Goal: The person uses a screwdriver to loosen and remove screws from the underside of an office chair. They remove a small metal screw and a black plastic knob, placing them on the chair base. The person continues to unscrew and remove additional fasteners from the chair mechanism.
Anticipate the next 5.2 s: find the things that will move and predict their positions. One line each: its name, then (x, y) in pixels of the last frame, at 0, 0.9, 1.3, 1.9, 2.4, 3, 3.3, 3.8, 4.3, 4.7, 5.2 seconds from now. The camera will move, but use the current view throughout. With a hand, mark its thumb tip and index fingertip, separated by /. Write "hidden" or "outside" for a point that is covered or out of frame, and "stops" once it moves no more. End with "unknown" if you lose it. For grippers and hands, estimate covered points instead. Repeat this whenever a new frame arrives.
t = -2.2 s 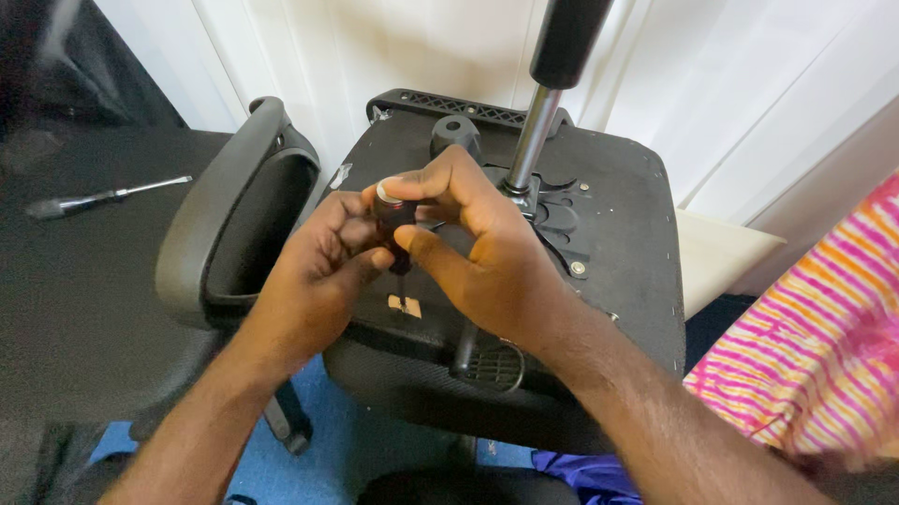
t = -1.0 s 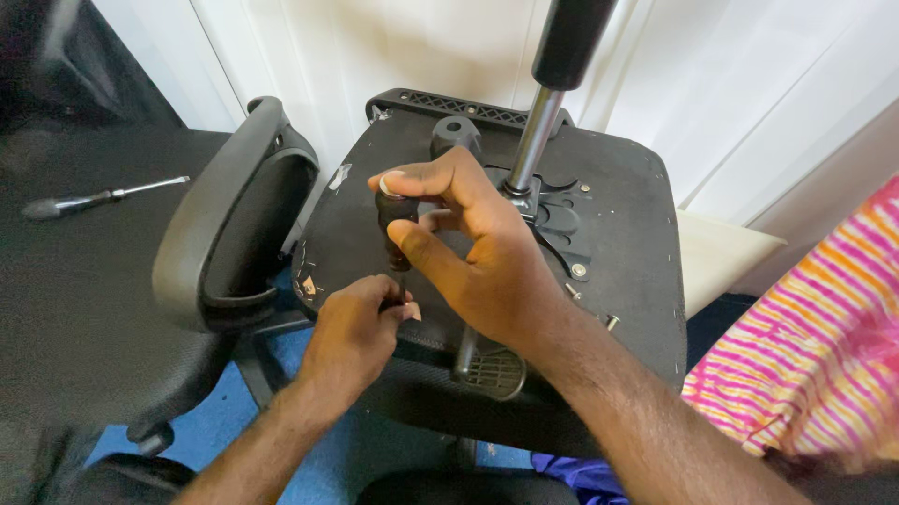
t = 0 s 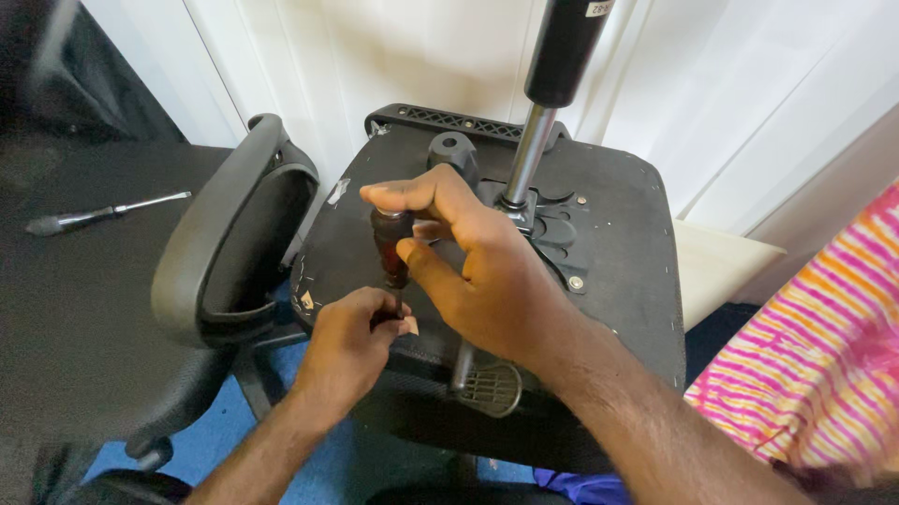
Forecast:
red and black screwdriver: (395, 262) (418, 258) (408, 265) (383, 265) (397, 262) (395, 262) (413, 255) (577, 262) (606, 299) (577, 299) (541, 312)
left hand: (409, 321)/(402, 309) (394, 329)/(393, 326) (389, 342)/(390, 332) (411, 264)/(387, 222) (393, 252)/(398, 211) (418, 256)/(397, 202) (417, 263)/(415, 225) (415, 322)/(405, 313) (408, 322)/(399, 323) (400, 321)/(409, 315) (408, 319)/(412, 293)
right hand: (408, 250)/(375, 195) (405, 246)/(429, 189) (424, 248)/(418, 195) (374, 238)/(403, 182) (408, 241)/(390, 194) (369, 250)/(392, 195) (422, 246)/(426, 201) (639, 249)/(664, 214) (672, 304)/(700, 294) (616, 313)/(641, 295) (564, 331)/(575, 312)

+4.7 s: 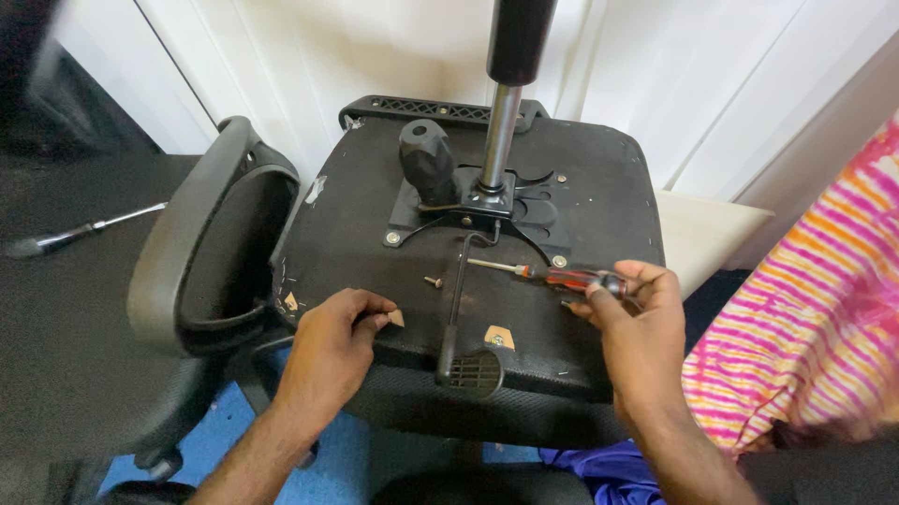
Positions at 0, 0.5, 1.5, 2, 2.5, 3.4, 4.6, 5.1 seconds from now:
red and black screwdriver: (551, 276) (509, 293) (698, 415) stops
black-handled screwdriver: (81, 230) (81, 230) (81, 230) (276, 174) (278, 189) (324, 146) (330, 208) (326, 216)
small metal screw: hidden (389, 308) hidden hidden hidden hidden (360, 312) (374, 311)
left hand: (379, 314)/(388, 308) (386, 312)/(388, 286) (317, 224)/(292, 187) (274, 207)/(246, 150) (267, 214)/(255, 195) (336, 206)/(327, 162) (369, 320)/(366, 298) (373, 317)/(371, 301)
right hand: (594, 287)/(618, 267) (542, 309)/(550, 290) (381, 247)/(399, 168) (334, 255)/(364, 160) (339, 251)/(369, 151) (352, 197)/(355, 156) (335, 243)/(367, 219) (339, 243)/(373, 220)

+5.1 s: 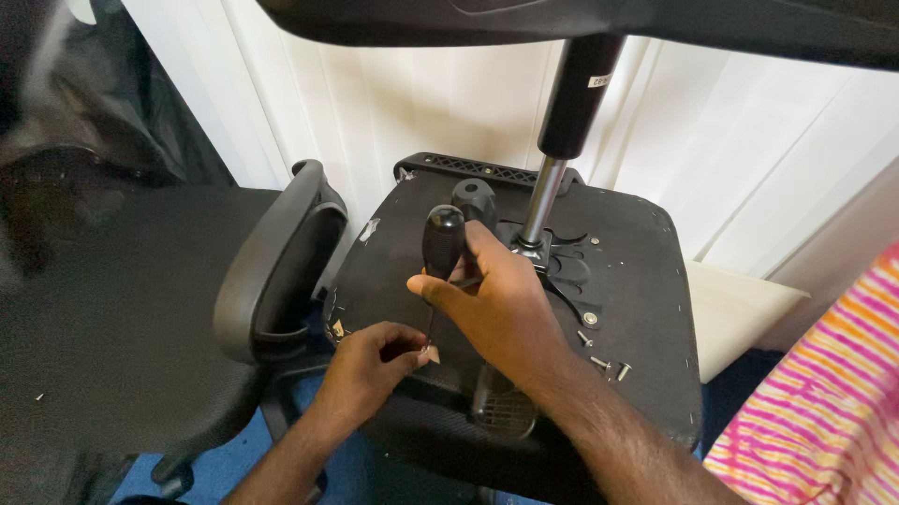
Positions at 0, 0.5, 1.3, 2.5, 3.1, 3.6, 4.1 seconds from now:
left hand: (424, 356)/(422, 341) (423, 357)/(423, 343) (429, 354)/(422, 344) (430, 354)/(423, 350) (427, 350)/(420, 347) (423, 353)/(422, 343) (435, 325)/(413, 275)
right hand: (417, 290)/(445, 273) (420, 288)/(450, 281) (414, 286)/(451, 278) (397, 289)/(441, 239) (417, 276)/(406, 211) (412, 272)/(390, 210) (408, 288)/(400, 215)

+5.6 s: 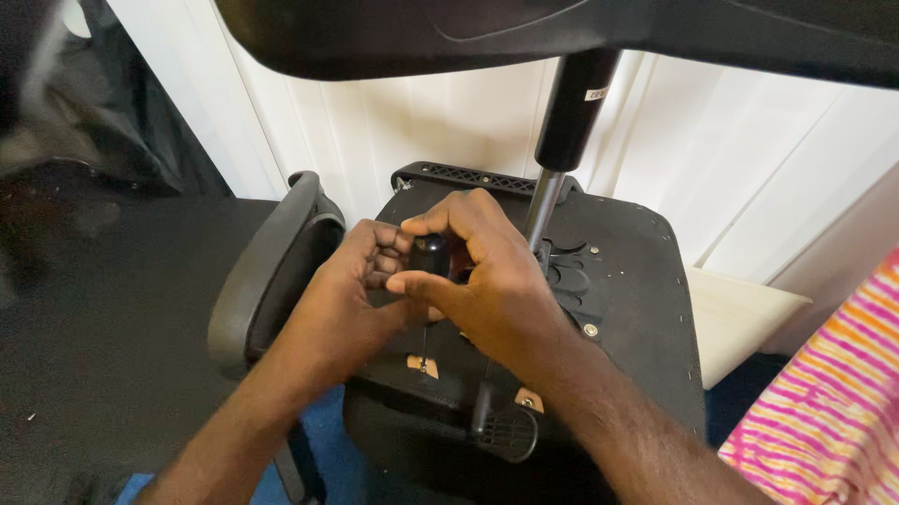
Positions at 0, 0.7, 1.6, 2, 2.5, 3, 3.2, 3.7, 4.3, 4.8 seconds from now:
black-handled screwdriver: (428, 300) (421, 298) (429, 304) (459, 269) (456, 281) (457, 293) (457, 296) (445, 298) (430, 303) (414, 309)
left hand: (439, 306)/(416, 253) (407, 283)/(413, 254) (431, 315)/(420, 263) (429, 366)/(426, 360) (428, 361)/(423, 355) (433, 358)/(427, 347) (433, 359)/(427, 350) (433, 360)/(429, 352) (431, 358)/(430, 353) (407, 346)/(411, 306)
right hand: (395, 290)/(414, 234) (440, 270)/(412, 242) (423, 268)/(442, 236) (471, 233)/(479, 202) (478, 241)/(488, 211) (478, 255)/(489, 225) (477, 262)/(492, 228) (444, 269)/(466, 235) (432, 284)/(439, 240) (410, 298)/(407, 249)

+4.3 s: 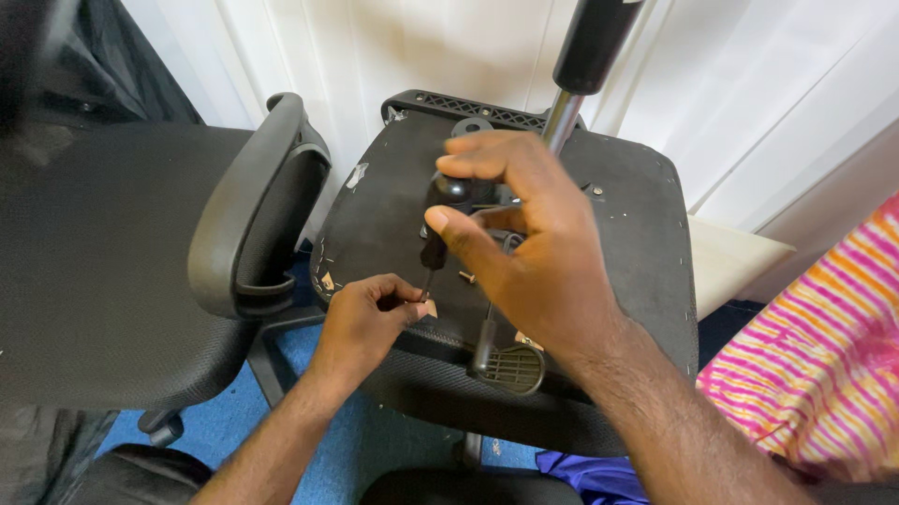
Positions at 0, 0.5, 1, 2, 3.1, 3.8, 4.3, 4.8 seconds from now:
black-handled screwdriver: (437, 241) (419, 247) (425, 241) (430, 241) (431, 241) (421, 237) stops
left hand: (426, 305)/(426, 300) (403, 291)/(407, 249) (446, 246)/(415, 192) (425, 241)/(413, 193) (410, 247)/(417, 199) (403, 223)/(399, 179) (406, 235)/(402, 154) (425, 238)/(414, 160)
right hand: (439, 219)/(449, 167) (414, 235)/(412, 176) (398, 235)/(428, 178) (406, 226)/(441, 175) (422, 215)/(431, 176) (458, 219)/(428, 169) (415, 217)/(423, 175) (410, 215)/(431, 167)

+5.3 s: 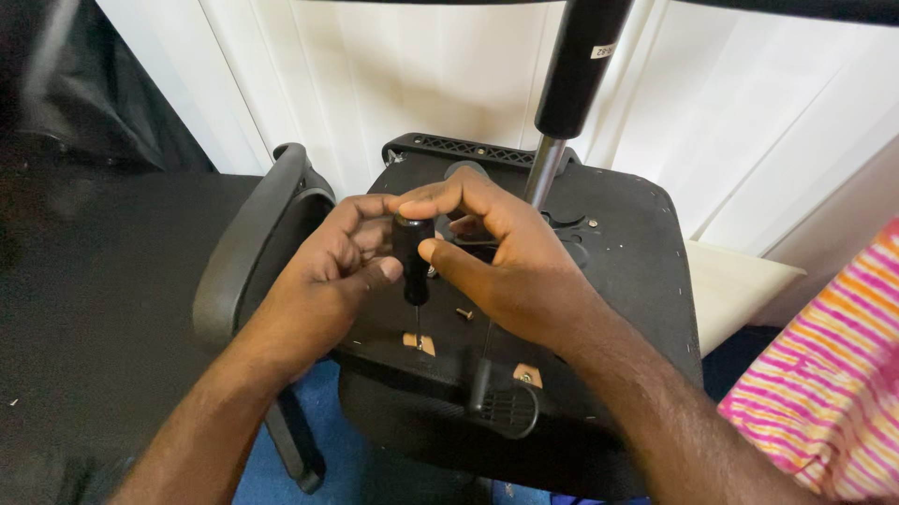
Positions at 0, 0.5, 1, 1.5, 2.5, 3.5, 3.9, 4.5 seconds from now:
left hand: (397, 264)/(407, 210) (433, 287)/(416, 213) (404, 270)/(413, 214) (405, 266)/(410, 217) (388, 279)/(407, 246) (398, 272)/(405, 232) (423, 294)/(414, 229) (405, 273)/(416, 229)
right hand: (424, 252)/(412, 220) (388, 273)/(417, 233) (425, 255)/(411, 218) (409, 265)/(434, 226) (409, 276)/(417, 237) (422, 257)/(410, 222) (409, 262)/(441, 228) (424, 271)/(426, 227)

